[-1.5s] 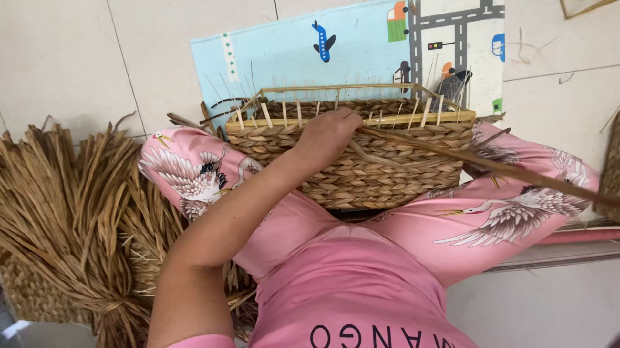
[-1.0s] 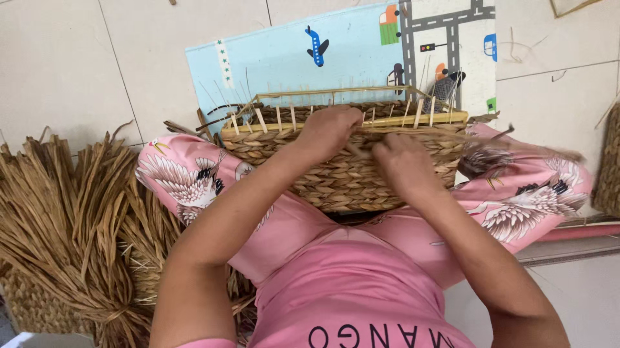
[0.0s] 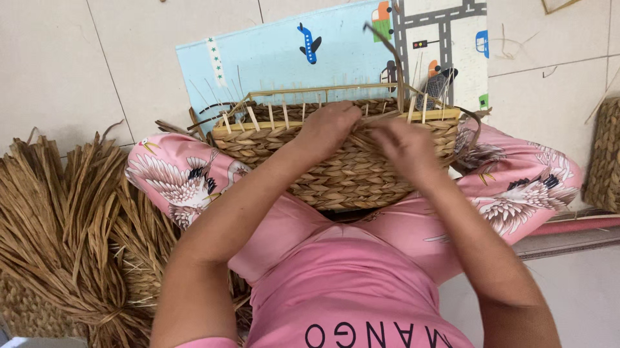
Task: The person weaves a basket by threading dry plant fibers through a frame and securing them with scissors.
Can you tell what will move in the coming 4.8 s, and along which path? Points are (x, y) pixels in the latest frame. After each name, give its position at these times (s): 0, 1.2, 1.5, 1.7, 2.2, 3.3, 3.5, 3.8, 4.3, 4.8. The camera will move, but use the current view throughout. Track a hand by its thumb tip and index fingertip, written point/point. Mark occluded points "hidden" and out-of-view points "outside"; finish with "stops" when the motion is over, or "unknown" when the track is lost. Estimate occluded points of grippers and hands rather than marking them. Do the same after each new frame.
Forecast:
dry plant fiber strand: (399, 72) (452, 118) (428, 118) (428, 121) (453, 122) (402, 88) (353, 66) (379, 53) (396, 98) (450, 118)
dry plant fiber strand: (373, 130) hidden hidden hidden (372, 145) hidden hidden (407, 147) stops
left hand: (351, 126)/(355, 121) (357, 129)/(363, 122) (359, 131)/(357, 124) (358, 131)/(356, 125) (361, 126)/(356, 127) (367, 129)/(366, 123) (365, 130)/(365, 127) (366, 126)/(374, 120) (371, 129)/(372, 126) (371, 125)/(376, 119)
right hand: (374, 136)/(374, 128) (397, 122)/(393, 112) (374, 130)/(368, 119) (365, 129)/(365, 125) (385, 131)/(391, 122) (383, 125)/(383, 123) (381, 131)/(381, 136) (402, 120)/(398, 119) (404, 84)/(397, 64) (433, 134)/(439, 118)

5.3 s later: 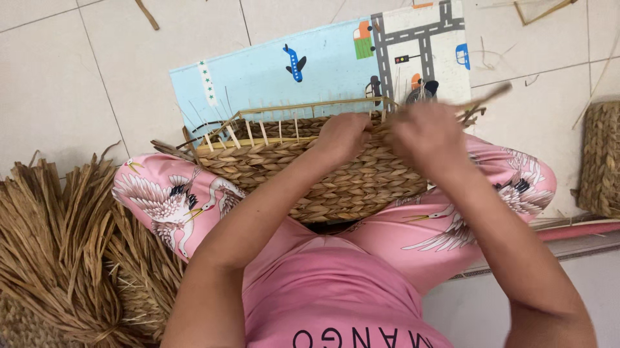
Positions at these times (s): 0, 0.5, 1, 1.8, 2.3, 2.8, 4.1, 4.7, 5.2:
dry plant fiber strand: (463, 106) (419, 76) (418, 73) (455, 134) (463, 90) (489, 80) (422, 115) (440, 140) (414, 129)
dry plant fiber strand: (430, 150) (468, 149) hidden hidden hidden hidden hidden hidden (412, 147)
left hand: (367, 136)/(365, 132) (364, 137)/(363, 132) (364, 129)/(364, 129) (370, 145)/(373, 138) (370, 138)/(374, 131) (368, 136)/(374, 127) (382, 134)/(383, 132) (383, 138)/(387, 129) (387, 133)/(385, 134)
right hand: (394, 140)/(396, 133) (380, 134)/(377, 133) (392, 137)/(389, 131) (410, 149)/(418, 143) (414, 137)/(416, 135) (385, 147)/(384, 139) (424, 122)/(433, 112) (396, 142)/(396, 138) (411, 140)/(415, 133)

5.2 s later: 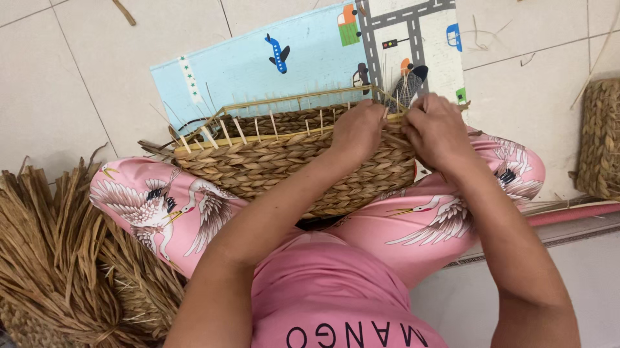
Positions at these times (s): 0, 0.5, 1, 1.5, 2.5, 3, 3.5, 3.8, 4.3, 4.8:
dry plant fiber strand: (407, 118) (470, 131) (481, 74) (424, 117) (435, 114) (445, 110) (477, 115) (441, 129) (450, 118) (487, 95)
dry plant fiber strand: (397, 142) (397, 142) (397, 142) (397, 142) (452, 151) (477, 155) (473, 155) (469, 161) (468, 164) (474, 163)
left hand: (380, 123)/(378, 125) (388, 130)/(393, 125) (381, 128)/(383, 125) (388, 125)/(396, 119) (402, 119)/(399, 119) (402, 122)/(402, 123) (393, 128)/(390, 119) (393, 121)/(387, 126) (387, 136)/(385, 136) (383, 131)/(388, 132)
right hand: (405, 130)/(409, 122) (413, 131)/(423, 127) (400, 120)/(396, 115) (419, 117)/(424, 109) (437, 108)/(452, 104) (416, 132)/(416, 122) (406, 134)/(407, 128) (400, 136)/(404, 130) (398, 142)/(403, 133) (408, 142)/(408, 136)

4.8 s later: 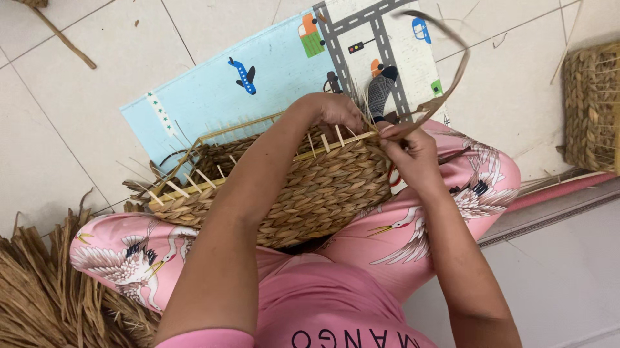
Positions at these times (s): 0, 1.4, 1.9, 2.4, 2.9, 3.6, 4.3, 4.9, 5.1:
dry plant fiber strand: (453, 85) (335, 187) (333, 193) (386, 149) (385, 142) (389, 128) (391, 105) (436, 100) (453, 93)
left hand: (358, 133)/(364, 132) (371, 132)/(357, 139) (367, 131)/(355, 138) (370, 132)/(357, 141) (366, 131)/(358, 139) (366, 127)/(361, 136) (363, 126)/(360, 133) (369, 103)/(364, 107) (384, 119)/(381, 119)
right hand: (381, 143)/(381, 137) (384, 136)/(382, 130) (382, 131)/(382, 129) (383, 137)/(380, 129) (384, 130)/(381, 123) (396, 124)/(401, 126) (410, 104)/(412, 99) (484, 74)/(480, 70) (508, 64)/(500, 61)

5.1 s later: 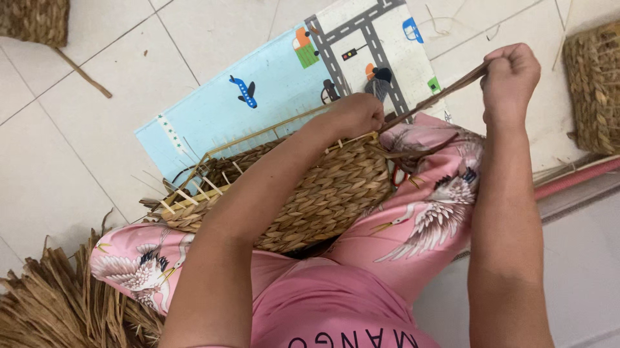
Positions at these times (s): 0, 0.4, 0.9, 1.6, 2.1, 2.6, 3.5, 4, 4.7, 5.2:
woven basket with bamboo frame: (281, 184) (277, 185) (277, 183) (275, 176) (257, 190) (240, 188) (193, 225) (184, 230) (181, 238) (187, 249)
dry plant fiber strand: (441, 95) (440, 96) (445, 82) (342, 159) (210, 187) (150, 180) (197, 210) (178, 241) (164, 245) (156, 320)
left hand: (376, 125)/(373, 125) (375, 127)/(375, 128) (376, 125)/(376, 119) (300, 173)/(299, 169) (197, 239)/(188, 227) (160, 236)/(144, 230) (180, 232)/(174, 229) (189, 235)/(182, 231) (193, 233)/(175, 231) (201, 260)/(188, 254)
right hand: (492, 63)/(484, 60) (481, 76)/(475, 81) (422, 129)/(416, 120) (402, 31)/(396, 26) (283, 63)/(289, 45) (295, 53)/(302, 45) (214, 211)/(203, 199) (204, 222)/(183, 215) (173, 227)/(173, 218) (190, 326)/(166, 336)

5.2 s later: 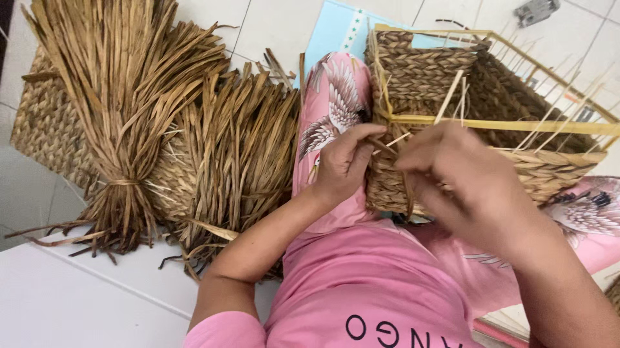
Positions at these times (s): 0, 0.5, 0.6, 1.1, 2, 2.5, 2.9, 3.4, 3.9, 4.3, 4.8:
dry plant fiber strand: (385, 149) (366, 188) (385, 193) (397, 205) (397, 205) (397, 205) (397, 205) (397, 205) (398, 204) (326, 98) (327, 124)
long dry plant fiber strand: hidden hidden hidden hidden (364, 147) (413, 158) (516, 229) (536, 217) (546, 229) (456, 221) (423, 237)
left hand: (371, 143)/(379, 130) (382, 167)/(370, 159) (334, 160)/(332, 142) (213, 148)/(213, 146) (364, 195)/(366, 163) (325, 117)/(324, 109) (395, 156)/(404, 151) (417, 205)/(426, 188) (394, 151)/(400, 145) (371, 120)/(374, 115) (372, 128)/(375, 126)
right hand: (414, 182)/(406, 170) (357, 268)/(345, 247) (379, 298)/(369, 258) (451, 262)/(448, 227) (374, 219)/(377, 206) (584, 234)/(523, 217) outside outside/(616, 254) (448, 190)/(455, 181) (398, 148)/(410, 143) (391, 138)/(397, 133)

